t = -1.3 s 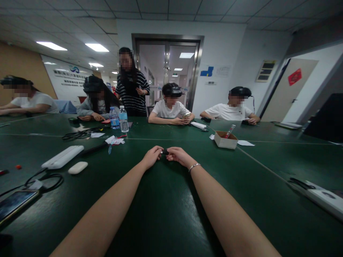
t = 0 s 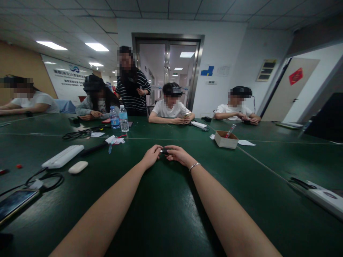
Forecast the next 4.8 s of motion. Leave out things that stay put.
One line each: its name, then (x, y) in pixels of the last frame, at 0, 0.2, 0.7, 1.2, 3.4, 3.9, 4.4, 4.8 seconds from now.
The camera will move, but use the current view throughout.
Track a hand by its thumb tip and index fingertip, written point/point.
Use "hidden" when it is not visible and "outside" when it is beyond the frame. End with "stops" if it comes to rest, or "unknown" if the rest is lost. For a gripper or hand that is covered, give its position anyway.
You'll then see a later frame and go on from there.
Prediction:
small black device: (165, 151) (165, 151) (164, 152) hidden (155, 149) (158, 150) stops
left hand: (160, 149)/(163, 149) (160, 148)/(163, 149) (159, 150)/(163, 150) (165, 151)/(162, 151) (157, 152)/(156, 151) (161, 152)/(160, 150) (164, 152)/(163, 150) (161, 150)/(160, 148)
right hand: (167, 152)/(165, 148) (167, 152)/(165, 148) (167, 152)/(165, 149) (159, 159)/(160, 153) unknown

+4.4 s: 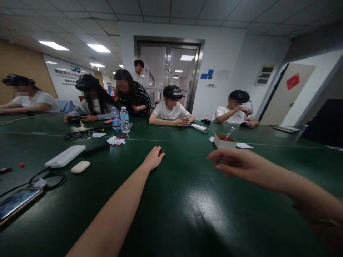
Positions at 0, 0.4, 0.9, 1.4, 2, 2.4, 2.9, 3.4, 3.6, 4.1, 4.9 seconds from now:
right hand: (208, 170)/(204, 165) (162, 153)/(161, 150) (165, 152)/(165, 150) stops

